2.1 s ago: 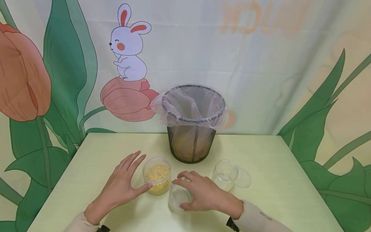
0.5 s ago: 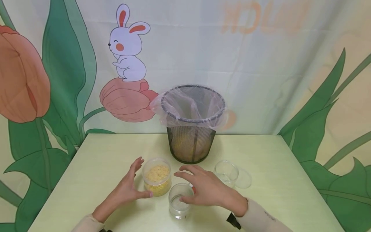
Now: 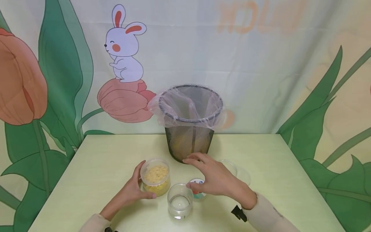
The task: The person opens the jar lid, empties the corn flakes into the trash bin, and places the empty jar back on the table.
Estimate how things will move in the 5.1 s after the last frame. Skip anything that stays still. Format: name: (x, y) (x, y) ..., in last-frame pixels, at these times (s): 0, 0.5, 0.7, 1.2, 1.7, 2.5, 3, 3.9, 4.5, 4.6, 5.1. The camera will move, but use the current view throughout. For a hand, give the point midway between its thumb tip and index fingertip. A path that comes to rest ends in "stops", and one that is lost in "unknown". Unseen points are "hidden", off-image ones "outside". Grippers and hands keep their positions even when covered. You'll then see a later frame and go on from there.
clear plastic corn flakes jar: (156, 178) (156, 177) (156, 177) (154, 176) (155, 175) (159, 164) (168, 163) (180, 165) (182, 166) stops
large translucent jar lid: (155, 172) (155, 172) (154, 172) (154, 169) (155, 168) (160, 161) (171, 160) (185, 164) (187, 164) stops
left hand: (151, 170) (155, 169) (155, 169) (153, 166) (155, 165) (159, 159) (167, 158) (181, 160) stops
right hand: (182, 166) (183, 165) (182, 164) (183, 162) (183, 160) (178, 157) (178, 160) (172, 163) (173, 163) (174, 164) (175, 167)

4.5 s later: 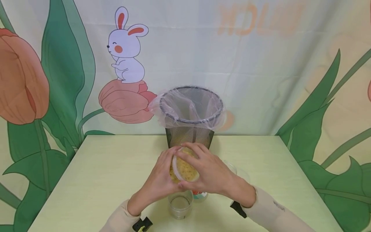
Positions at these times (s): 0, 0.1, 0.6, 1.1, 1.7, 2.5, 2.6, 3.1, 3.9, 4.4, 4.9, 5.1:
clear plastic corn flakes jar: (183, 166) (183, 166) (184, 168) (185, 167) (186, 166) (186, 174) (185, 175) (184, 172) (182, 162) (180, 162) (180, 166) (179, 168)
large translucent jar lid: (187, 164) (187, 164) (189, 167) (190, 165) (191, 165) (191, 175) (191, 176) (188, 173) (187, 161) (185, 161) (184, 165) (184, 166)
left hand: (182, 161) (182, 161) (182, 162) (184, 161) (184, 160) (186, 168) (185, 170) (183, 165) (181, 158) (179, 157) (179, 160) (179, 160)
right hand: (174, 163) (175, 164) (176, 167) (178, 168) (179, 168) (185, 180) (185, 182) (179, 178) (175, 152) (172, 157) (176, 168) (177, 170)

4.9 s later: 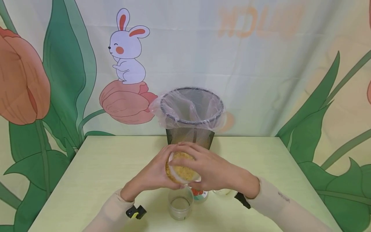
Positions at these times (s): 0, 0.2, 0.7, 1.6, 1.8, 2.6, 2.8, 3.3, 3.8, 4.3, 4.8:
clear plastic corn flakes jar: (180, 167) (180, 168) (180, 165) (179, 162) (179, 163) (178, 161) (179, 161) (178, 160) (175, 161) (175, 165) (170, 161)
large translucent jar lid: (185, 166) (184, 167) (185, 164) (183, 160) (183, 161) (183, 159) (183, 158) (182, 158) (180, 159) (179, 163) (189, 154)
left hand: (180, 160) (179, 161) (179, 160) (178, 157) (178, 157) (177, 156) (178, 156) (178, 155) (175, 156) (175, 158) (171, 157)
right hand: (176, 169) (178, 171) (174, 155) (172, 153) (172, 155) (173, 150) (174, 146) (171, 149) (170, 154) (171, 159) (179, 153)

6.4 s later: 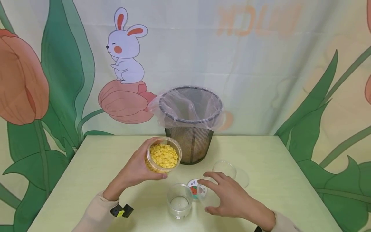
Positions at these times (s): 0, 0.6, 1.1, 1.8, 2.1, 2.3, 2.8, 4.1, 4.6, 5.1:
clear plastic corn flakes jar: (162, 156) (163, 157) (163, 157) (161, 155) (161, 155) (161, 154) (160, 153) (159, 135) (156, 127) (156, 121)
large translucent jar lid: (210, 194) (210, 206) (214, 210) stops
left hand: (163, 153) (164, 154) (164, 154) (162, 152) (162, 152) (162, 151) (160, 151) (158, 134) (156, 128) (156, 123)
right hand: (196, 186) (196, 197) (199, 201) (201, 202) (200, 201) (199, 197) (200, 179) (200, 113) (210, 97) (209, 97)

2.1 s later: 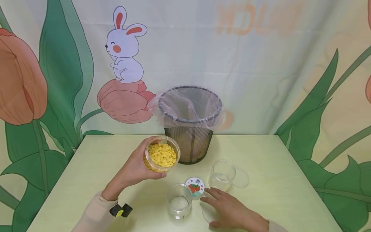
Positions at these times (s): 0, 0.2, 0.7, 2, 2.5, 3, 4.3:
clear plastic corn flakes jar: (161, 155) (160, 154) (159, 153) (158, 135) (156, 127) (155, 121) (162, 93)
left hand: (161, 152) (161, 151) (160, 150) (158, 133) (156, 128) (155, 122) (161, 97)
right hand: (200, 201) (199, 197) (200, 179) (200, 113) (210, 97) (209, 96) (210, 100)

